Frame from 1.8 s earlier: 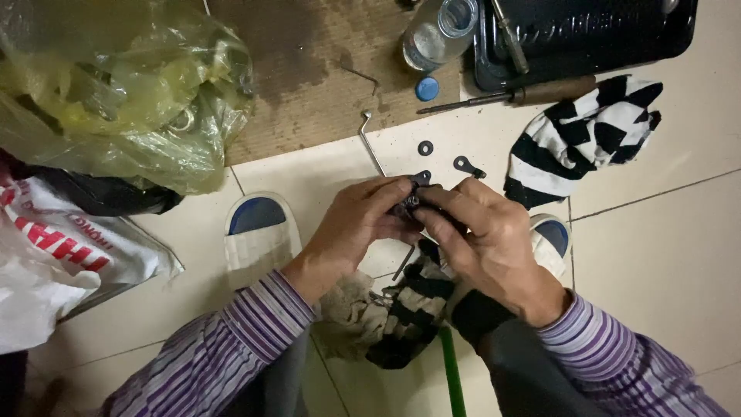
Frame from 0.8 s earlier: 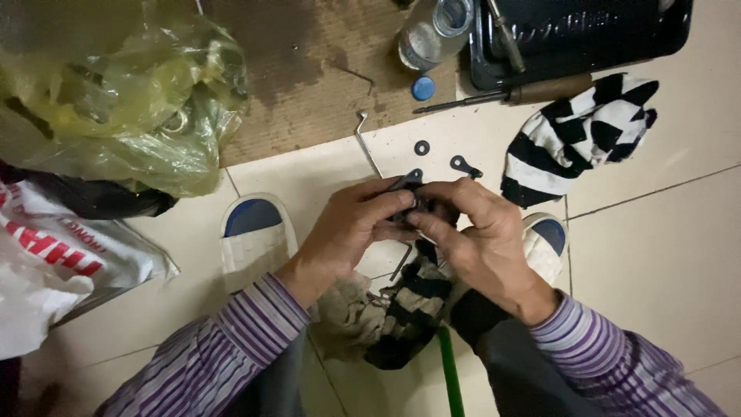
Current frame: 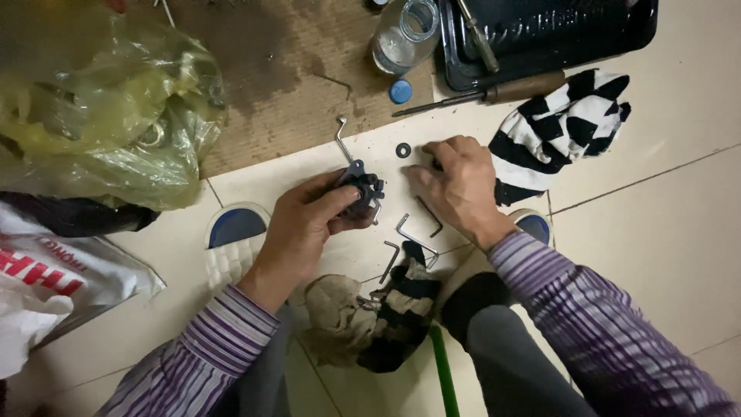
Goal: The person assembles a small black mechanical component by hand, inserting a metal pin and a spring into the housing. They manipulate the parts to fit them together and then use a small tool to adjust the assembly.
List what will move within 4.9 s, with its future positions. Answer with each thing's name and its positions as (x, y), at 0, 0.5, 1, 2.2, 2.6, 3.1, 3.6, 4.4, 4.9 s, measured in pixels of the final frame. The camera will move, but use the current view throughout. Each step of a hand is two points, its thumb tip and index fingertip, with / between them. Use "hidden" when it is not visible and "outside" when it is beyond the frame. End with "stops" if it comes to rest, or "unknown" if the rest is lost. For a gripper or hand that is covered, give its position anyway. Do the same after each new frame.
black brake caliper housing: (361, 191) (356, 182) (364, 176) (370, 182) (371, 184) (374, 185) stops
small black washer: (403, 151) (398, 142) (398, 182) (371, 193) (373, 194) stops
left hand: (355, 189)/(360, 176) (351, 182)/(357, 166) (359, 176)/(362, 155) (362, 190)/(373, 166) (362, 188)/(375, 166) (367, 193)/(375, 171) stops
right hand: (410, 166)/(423, 148) (397, 153)/(402, 136) (401, 202)/(407, 166) (379, 215)/(386, 183) (386, 210)/(384, 182) (385, 215)/(393, 190) stops

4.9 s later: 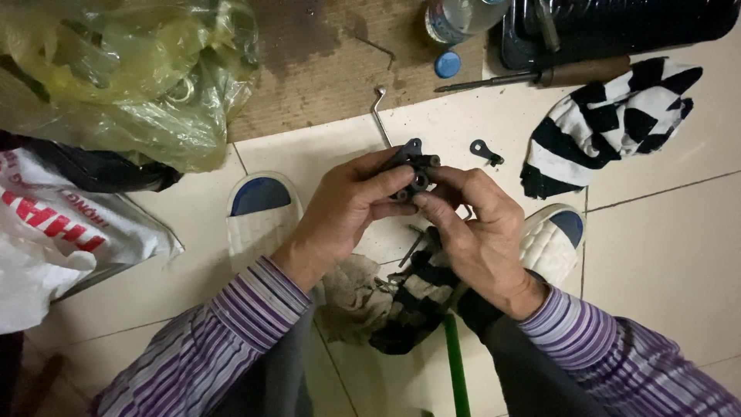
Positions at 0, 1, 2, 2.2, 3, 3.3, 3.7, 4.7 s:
left hand: (402, 177)/(415, 155) (408, 176)/(407, 160) (413, 178)/(411, 161) (413, 176)/(410, 167) (414, 179)/(409, 178) (407, 176)/(406, 177) (407, 174)/(407, 177) (414, 179)/(403, 162)
right hand: (421, 204)/(427, 175) (420, 194)/(429, 179) (418, 198)/(428, 183) (414, 194)/(426, 180) (411, 197)/(420, 183) (408, 197)/(418, 185) (410, 198)/(421, 184) (492, 179)/(509, 161)

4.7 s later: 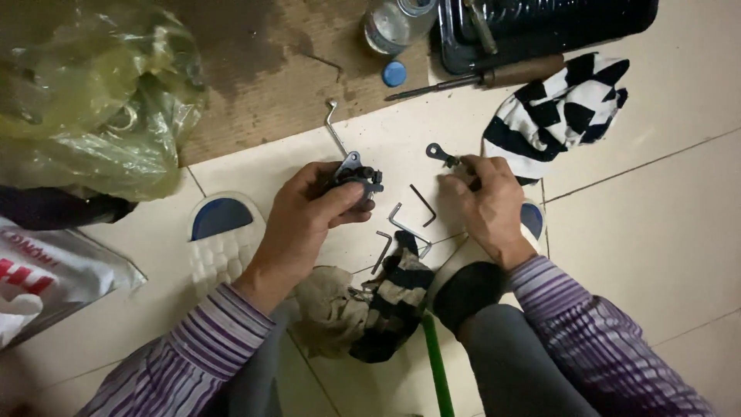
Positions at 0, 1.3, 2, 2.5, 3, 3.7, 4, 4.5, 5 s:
black brake caliper housing: (357, 180) (351, 173) (352, 171) (357, 168) (365, 166) stops
small black washer: hidden hidden (359, 182) (360, 173) (370, 169) (375, 169) (375, 169) hidden hidden
black lever arm with eyelet: (443, 156) (378, 193) (384, 179) (385, 185) (396, 180) (399, 179) (396, 180) (395, 179) (393, 184)
left hand: (364, 186)/(356, 168) (354, 176)/(350, 166) (353, 171)/(353, 166) (337, 158)/(349, 160) (348, 162)/(359, 158) (352, 159)/(360, 160) (357, 160)/(360, 159) (365, 165)/(355, 157) (372, 171)/(359, 161)
right hand: (449, 177)/(463, 158) (402, 198)/(390, 197) (398, 200)/(391, 188) (415, 194)/(388, 187) (425, 187)/(399, 177) (431, 193)/(403, 173) (419, 196)/(402, 177) (420, 196)/(404, 174) (403, 203)/(403, 169)

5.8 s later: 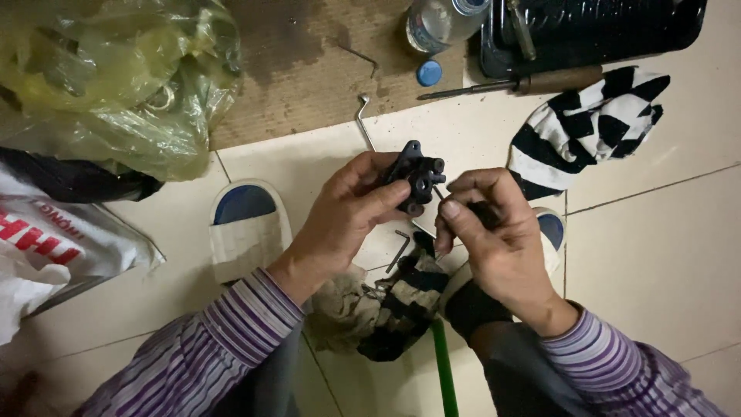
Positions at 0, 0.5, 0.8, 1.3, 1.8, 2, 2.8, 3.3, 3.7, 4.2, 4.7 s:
small black washer: (423, 186) (425, 191) (425, 191) hidden hidden hidden hidden hidden (407, 185) (407, 181) (407, 178)
black lever arm with eyelet: (480, 214) (473, 219) (470, 219) (463, 218) (458, 218) (457, 218) (458, 219) (459, 216) (453, 209) (435, 203) (435, 195)
left hand: (409, 184)/(409, 166) (411, 191)/(409, 170) (417, 194)/(414, 176) (416, 190)/(412, 188) (412, 188)/(419, 184) (409, 187)/(420, 184) (414, 190)/(420, 178) (420, 195)/(425, 188) (408, 186)/(414, 175) (405, 184)/(406, 168) (406, 176)/(409, 159)
right hand: (451, 206)/(454, 189) (429, 209)/(442, 183) (427, 209)/(440, 183) (419, 208)/(428, 185) (415, 209)/(422, 187) (415, 208)/(423, 189) (420, 210)/(428, 191) (418, 211)/(426, 189) (441, 224)/(433, 189) (427, 226)/(433, 203) (428, 220)/(437, 201)

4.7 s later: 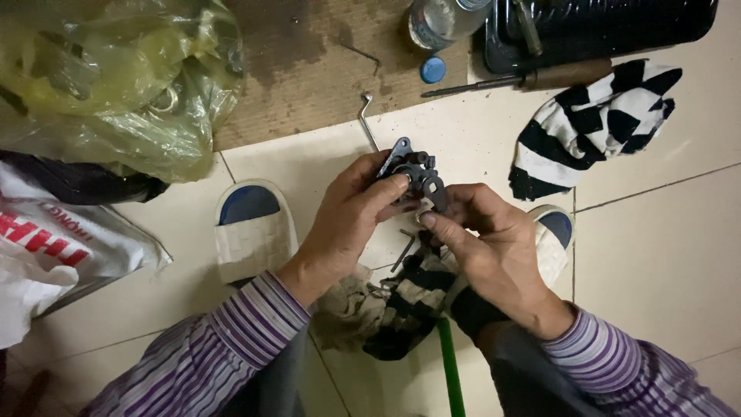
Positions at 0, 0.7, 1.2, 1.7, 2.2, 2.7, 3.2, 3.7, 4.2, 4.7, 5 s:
black lever arm with eyelet: (437, 195) (440, 192) (442, 189) (436, 194) (428, 190) (428, 187) (426, 183) (431, 180) (446, 174) stops
left hand: (407, 177)/(410, 158) (408, 171)/(407, 157) (408, 168)/(407, 157) (402, 163)/(406, 156) (407, 168)/(408, 157) stops
right hand: (431, 219)/(439, 200) (469, 198)/(441, 186) (470, 199)/(440, 184) (445, 212)/(440, 191) (430, 212)/(436, 188) (427, 209)/(433, 185) (429, 205)/(436, 184) (436, 201)/(437, 184) (462, 191)/(442, 186) (468, 190)/(445, 195) (465, 191)/(444, 192)

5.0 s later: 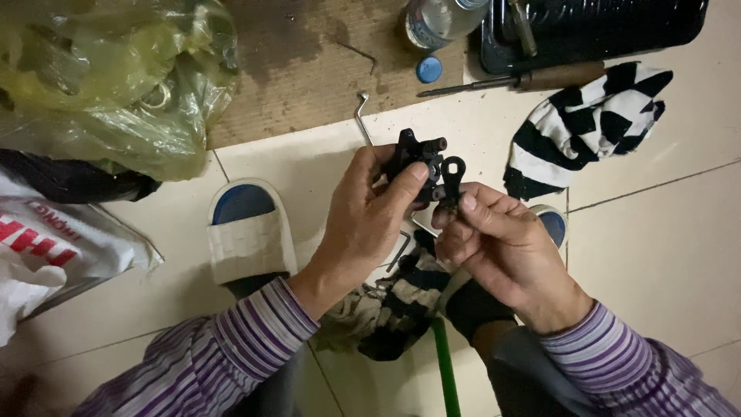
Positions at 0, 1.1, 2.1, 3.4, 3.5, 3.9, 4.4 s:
black brake caliper housing: (418, 162) (415, 165) (417, 168) (423, 182) stops
black lever arm with eyelet: (452, 180) (443, 182) (441, 185) (432, 205) stops
left hand: (418, 167)/(405, 162) (418, 167)/(404, 165) (421, 172)/(411, 167) (427, 183)/(420, 185) stops
right hand: (472, 196)/(450, 197) (444, 205)/(445, 190) (443, 210)/(444, 198) (437, 215)/(435, 191) (440, 215)/(436, 190) (442, 217)/(437, 186) (445, 217)/(438, 182)

